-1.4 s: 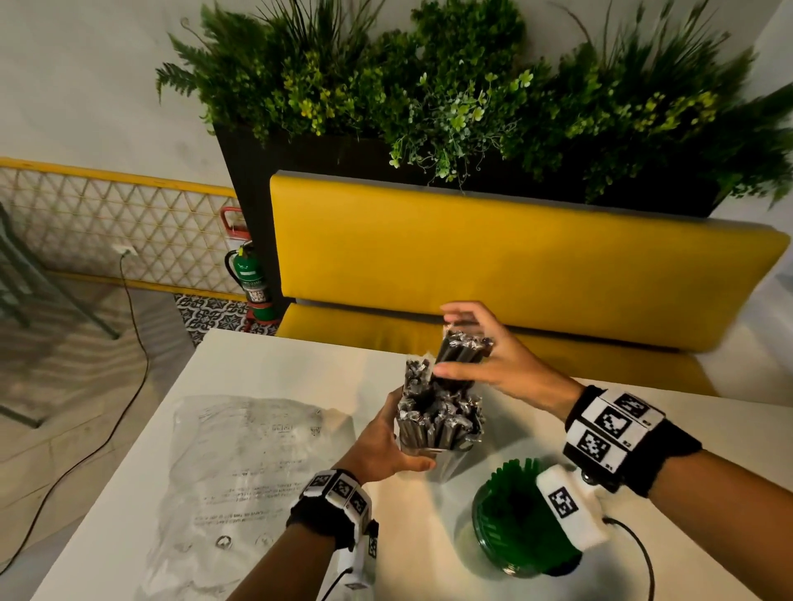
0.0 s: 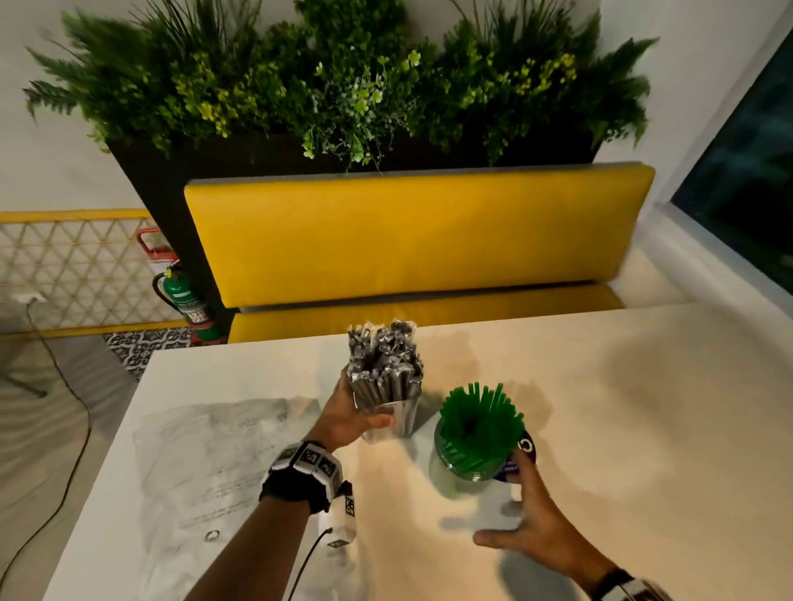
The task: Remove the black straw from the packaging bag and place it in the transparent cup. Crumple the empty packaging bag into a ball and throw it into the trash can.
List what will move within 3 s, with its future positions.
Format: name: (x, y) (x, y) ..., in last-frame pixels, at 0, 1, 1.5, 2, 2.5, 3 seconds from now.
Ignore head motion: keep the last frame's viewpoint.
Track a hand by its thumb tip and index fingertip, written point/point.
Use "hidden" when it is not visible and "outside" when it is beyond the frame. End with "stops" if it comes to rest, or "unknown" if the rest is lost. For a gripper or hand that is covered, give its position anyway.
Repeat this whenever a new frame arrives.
transparent plastic cup: (392, 409) (386, 376) stops
bunch of wrapped black straws: (385, 359) (379, 327) stops
jar of green straws: (473, 440) (458, 347) stops
clear plastic packaging bag: (223, 489) (223, 489) (223, 489) (283, 519) (300, 499) (308, 518)
left hand: (386, 428)/(371, 394) (385, 390)/(361, 357) (298, 411)/(283, 389) (262, 564)/(215, 529) (286, 573)/(290, 558) (294, 502)/(304, 498)
right hand: (477, 545)/(500, 443) (446, 392)/(465, 350) (413, 461)/(431, 471) (283, 556)/(319, 521) (308, 466)/(295, 477) (264, 556)/(285, 482)

